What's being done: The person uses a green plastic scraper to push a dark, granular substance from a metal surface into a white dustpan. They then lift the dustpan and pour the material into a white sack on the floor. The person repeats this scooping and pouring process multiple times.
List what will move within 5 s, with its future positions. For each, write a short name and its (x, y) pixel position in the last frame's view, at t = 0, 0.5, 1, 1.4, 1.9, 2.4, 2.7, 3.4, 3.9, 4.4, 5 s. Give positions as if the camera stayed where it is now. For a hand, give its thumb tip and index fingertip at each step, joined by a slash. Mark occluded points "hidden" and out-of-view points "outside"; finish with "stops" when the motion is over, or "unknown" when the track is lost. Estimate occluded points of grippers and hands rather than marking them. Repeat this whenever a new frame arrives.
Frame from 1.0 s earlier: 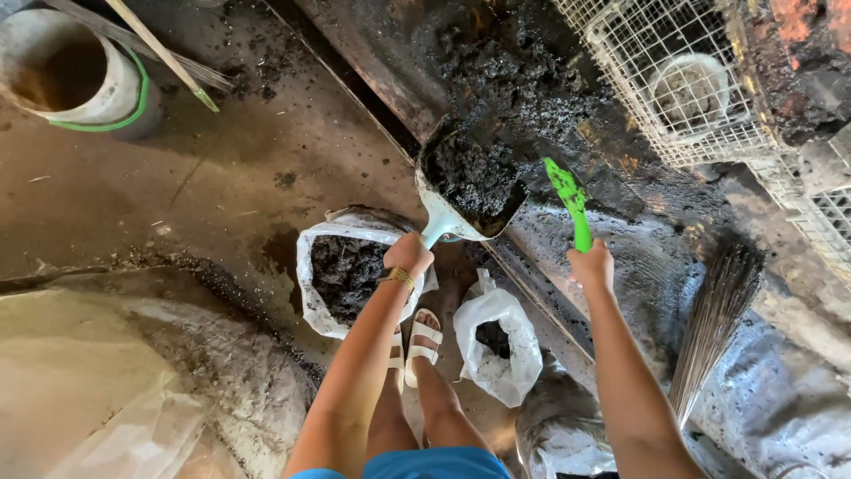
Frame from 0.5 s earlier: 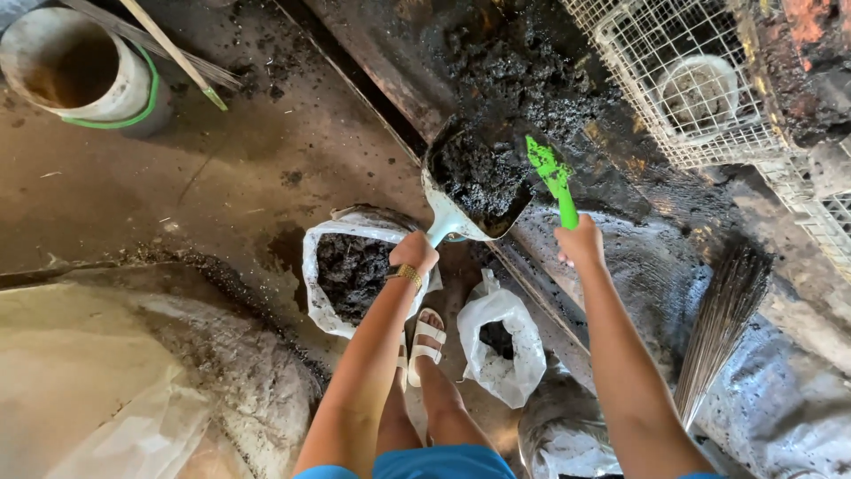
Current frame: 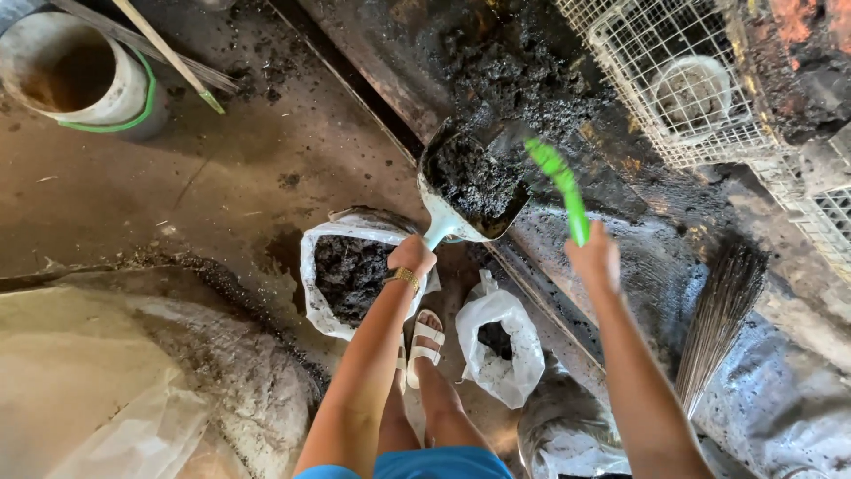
green plastic scraper: (564, 186) (557, 157) (558, 156) (541, 195) (570, 185) (551, 178) (522, 198) (514, 135) (557, 193) (537, 206) (550, 208)
right hand: (570, 246)/(586, 230) (556, 210)/(573, 193) (569, 208)/(587, 190) (548, 244)/(556, 231) (575, 233)/(590, 223) (558, 227)/(566, 217) (525, 244)/(539, 226) (531, 180)/(542, 165) (569, 245)/(580, 227) (549, 257)/(552, 247) (550, 254)/(549, 258)

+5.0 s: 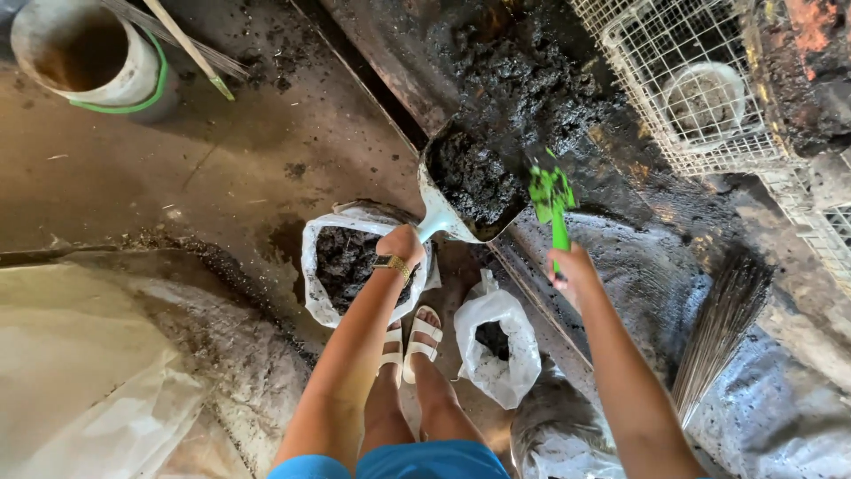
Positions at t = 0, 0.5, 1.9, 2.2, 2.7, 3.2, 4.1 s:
white dustpan: (467, 188) (467, 190) (473, 197) (480, 196) (484, 200) (485, 204) (498, 207)
green plastic scraper: (553, 209) (533, 168) (570, 259) (567, 255) (576, 247) (579, 253) (580, 256)
left hand: (417, 247)/(413, 250) (423, 252)/(416, 248) (446, 268)/(437, 251) (456, 262)/(445, 254) (461, 266)/(449, 259) (471, 269)/(455, 264) (415, 305)/(413, 300)
right hand: (551, 255)/(549, 259) (541, 220)/(548, 209) (556, 293)/(547, 299) (536, 304)/(552, 300) (547, 289)/(560, 285) (550, 308)/(579, 303) (476, 268)/(480, 270)

